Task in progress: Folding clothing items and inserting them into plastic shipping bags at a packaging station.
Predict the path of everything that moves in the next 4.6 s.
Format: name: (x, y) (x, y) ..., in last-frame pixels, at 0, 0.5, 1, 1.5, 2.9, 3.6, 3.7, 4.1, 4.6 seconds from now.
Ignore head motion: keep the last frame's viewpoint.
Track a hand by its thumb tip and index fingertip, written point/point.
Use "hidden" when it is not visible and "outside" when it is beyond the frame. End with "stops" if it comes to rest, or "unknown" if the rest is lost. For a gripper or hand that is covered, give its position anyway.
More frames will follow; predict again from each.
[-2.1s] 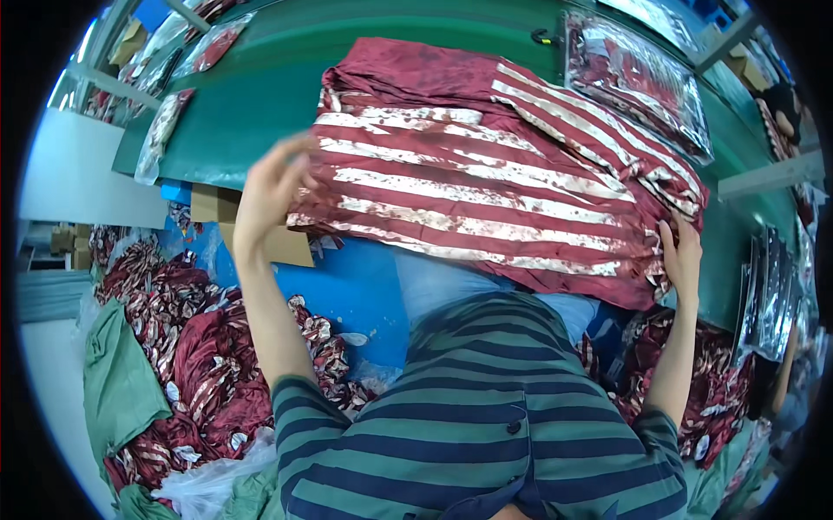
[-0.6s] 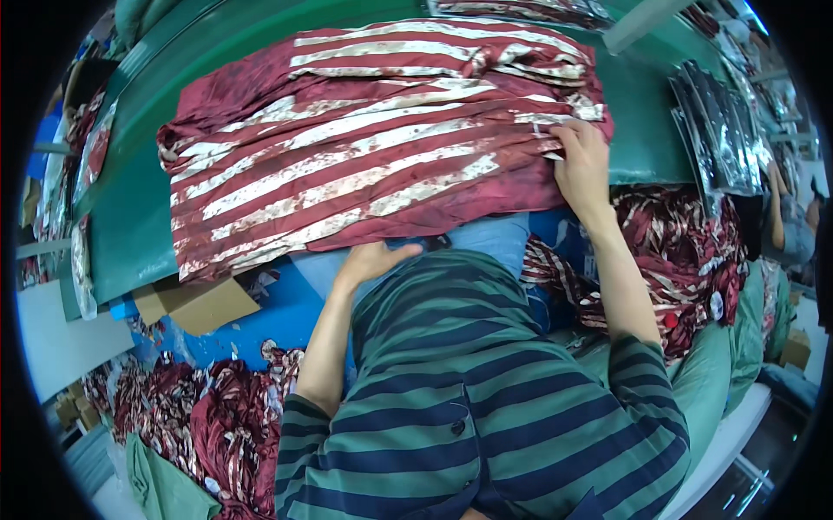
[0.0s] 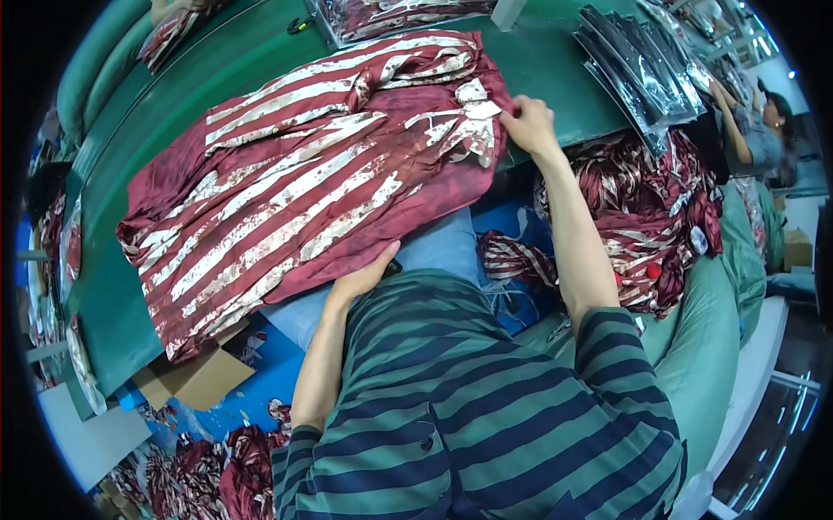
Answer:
red and white striped costume: (319, 182) (326, 190) (305, 188) (282, 211) (299, 203) (291, 242) (278, 245) (233, 223) (246, 193)
left hand: (397, 242)/(392, 242) (372, 245)/(379, 246) (402, 260)/(405, 250) (209, 278)/(203, 260) (326, 404)/(337, 396) (259, 425)/(252, 417) (232, 433)/(231, 435) (102, 378)/(116, 388) (192, 310)/(190, 292)
right hand: (502, 114)/(515, 106) (531, 93)/(547, 97) (513, 105)/(511, 90) (462, 130)/(445, 106) (496, 173)/(460, 163) (502, 133)/(477, 123) (501, 123)/(479, 116) (489, 94)/(478, 92) (425, 120)/(411, 96)

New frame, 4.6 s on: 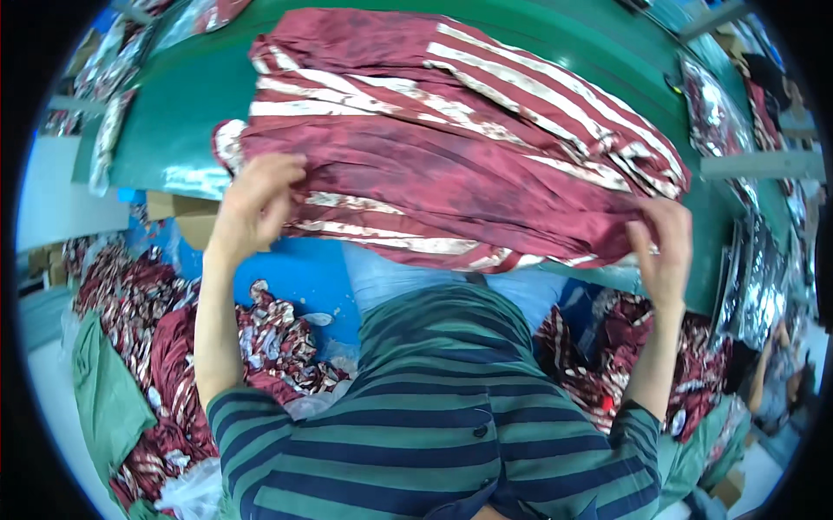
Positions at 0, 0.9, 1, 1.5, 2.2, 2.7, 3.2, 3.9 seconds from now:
red and white striped costume: (456, 143) (492, 166) (497, 169) (494, 167) (496, 166) (463, 176) (450, 164) (442, 145)
left hand: (288, 191)/(302, 173) (498, 252)/(485, 239) (509, 261)/(493, 253) (483, 316)/(483, 310) (287, 101)/(289, 86) (295, 162)/(289, 152) (280, 137)/(273, 134) (266, 111)/(261, 78)
right hand: (629, 226)/(639, 201) (600, 201)/(603, 195) (611, 193)/(611, 189) (604, 179)/(612, 182) (641, 214)/(643, 219) (625, 212)/(633, 215) (612, 181)/(624, 188) (612, 185)/(616, 183)

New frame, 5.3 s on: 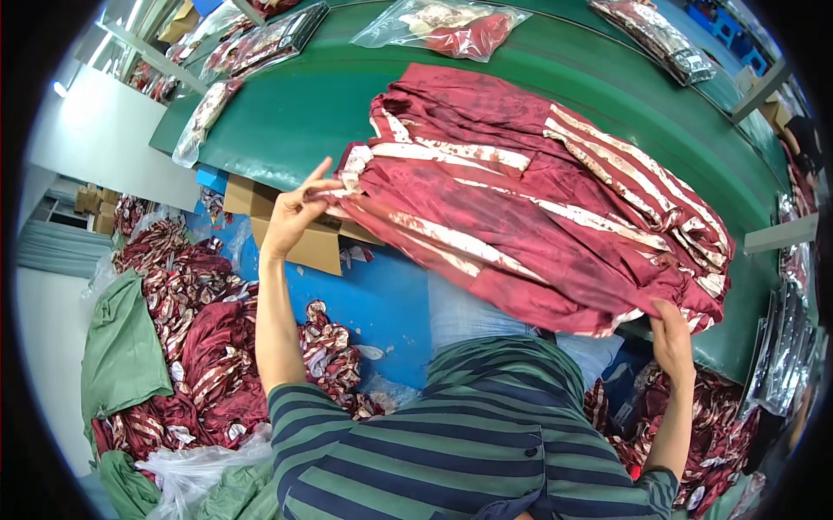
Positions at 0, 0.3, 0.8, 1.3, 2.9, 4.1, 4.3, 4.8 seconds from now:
red and white striped costume: (534, 201) (549, 167) (587, 194) (612, 204) (441, 133) (448, 145) (461, 145) (469, 138)
left hand: (330, 201)/(342, 187) (349, 72)/(347, 88) (405, 87)/(397, 75) (606, 202)/(619, 191) (561, 134)/(593, 115) (349, 116)/(346, 122) (357, 132)/(345, 138) (369, 129)/(364, 128)
right hand: (651, 318)/(647, 303) (692, 244)/(688, 245) (666, 238)/(673, 247) (705, 282)/(714, 289) (413, 61)/(426, 61) (524, 92)/(539, 94) (537, 116)/(548, 117) (518, 216)/(521, 175)

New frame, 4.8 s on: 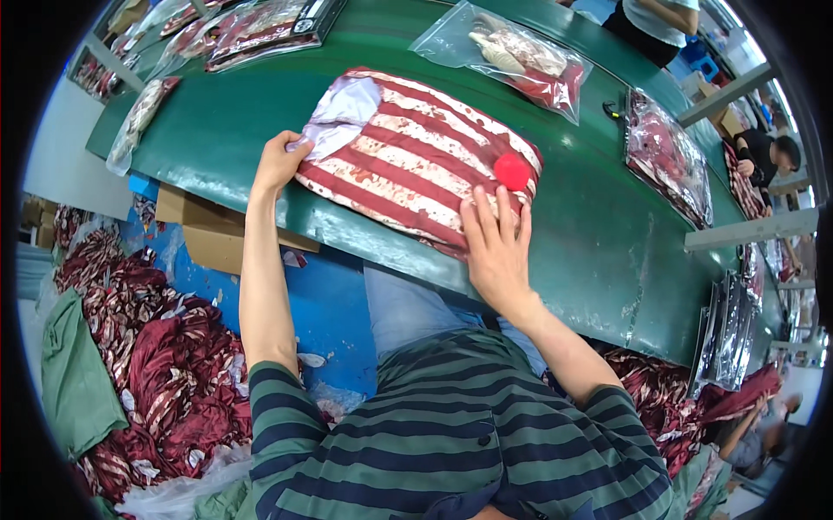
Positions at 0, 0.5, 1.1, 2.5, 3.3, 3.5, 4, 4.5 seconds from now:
red and white striped costume: (416, 156) (416, 162) (418, 178) (448, 212) (436, 293) (447, 295) (409, 290) (399, 266)
clear zip bag with clown mask: (510, 58) (510, 58) (510, 58) (594, 116) (476, 193) (481, 197) (456, 213) (465, 207)
left hand: (310, 140)/(304, 137) (300, 140)/(294, 127) (371, 276)/(355, 247) (366, 134)/(366, 126) (444, 260)/(443, 270) (455, 259)/(452, 265) (414, 287)/(419, 269) (420, 265)/(407, 245)
right hand: (465, 242)/(472, 201) (507, 194)/(537, 162) (506, 113)/(496, 89) (616, 18)/(607, 22) (504, 118)/(517, 139) (521, 138)/(530, 164) (501, 185)/(518, 189) (489, 132)/(513, 95)

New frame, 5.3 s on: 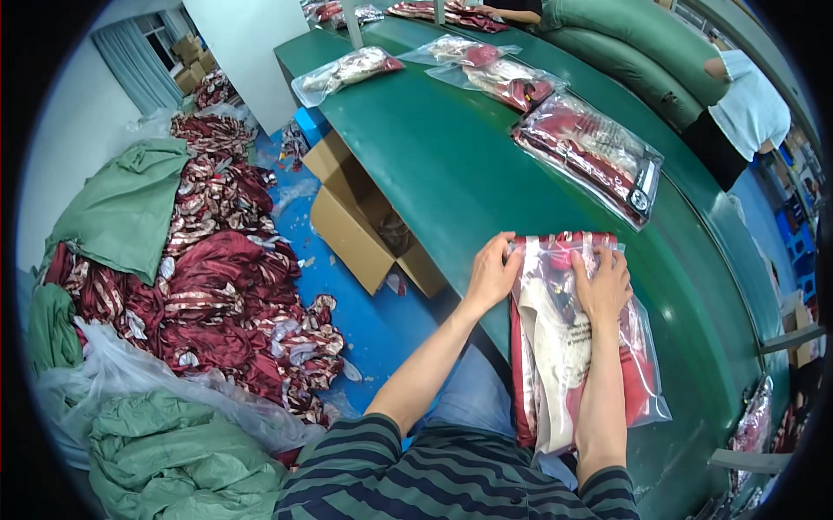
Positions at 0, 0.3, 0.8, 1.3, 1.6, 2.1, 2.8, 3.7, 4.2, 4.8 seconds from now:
red and white striped costume: (525, 351) (524, 346) (530, 349) (521, 340) (411, 239) (520, 187) (478, 192) (503, 161) (431, 171) (443, 245)
clear zip bag with clown mask: (586, 344) (588, 338) (592, 330) (579, 292) (462, 192) (502, 142) (469, 149) (506, 132) (405, 131) (462, 177)
black-edged packaging bag with white insert: hidden hidden hidden hidden hidden hidden hidden (728, 509) (737, 477) (629, 384)
left hand: (520, 253)/(506, 263) (524, 248)/(509, 253) (569, 241)/(543, 230) (545, 210)/(537, 189) (406, 138)/(390, 123) (514, 194)/(520, 162) (376, 152)/(367, 122) (458, 119)/(460, 127) (345, 137)/(356, 140) (398, 124)/(394, 125)
right hand: (574, 258)/(597, 252) (572, 252)/(596, 245) (677, 407)/(691, 404) (633, 353)/(635, 349) (508, 210)/(531, 214) (549, 200)/(568, 202) outside unknown

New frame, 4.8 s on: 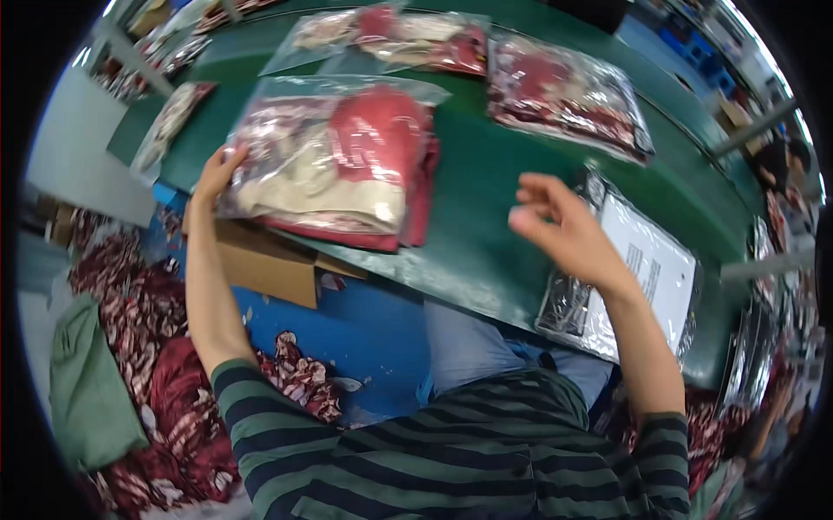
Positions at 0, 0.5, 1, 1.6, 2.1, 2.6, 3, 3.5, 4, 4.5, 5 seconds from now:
red and white striped costume: (351, 231) (359, 234) (514, 193) (667, 276) (637, 289) (628, 297) (634, 308) (651, 337) (659, 332) (712, 303) (696, 305)
clear zip bag with clown mask: (332, 156) (347, 156) (638, 189) (678, 320) (676, 321) (670, 316) (676, 317) (684, 313) (693, 319) (735, 329) (729, 316)
black-edged packaging bag with white insert: (627, 276) (627, 276) (627, 276) (627, 276) (627, 276) (627, 276) (627, 276) (627, 276) (627, 276) (532, 264) (533, 261)
left hand: (242, 147)/(239, 150) (255, 132)/(264, 142) (425, 81)/(430, 64) (645, 287)/(624, 260) (618, 306)/(612, 294) (619, 320)/(618, 321) (624, 289)/(662, 292) (626, 313)/(631, 303) (637, 299)/(631, 290) (501, 256)/(507, 230) (603, 298)/(602, 284)
right hand: (510, 222)/(520, 188) (402, 138)/(403, 138) (740, 195)/(713, 155) (725, 321)/(741, 299) (651, 268)/(655, 241) (636, 240)/(645, 231) (635, 236)/(649, 229) (667, 254)/(673, 237) (648, 296)/(659, 251) (725, 279)/(741, 251) (706, 275)/(720, 247)

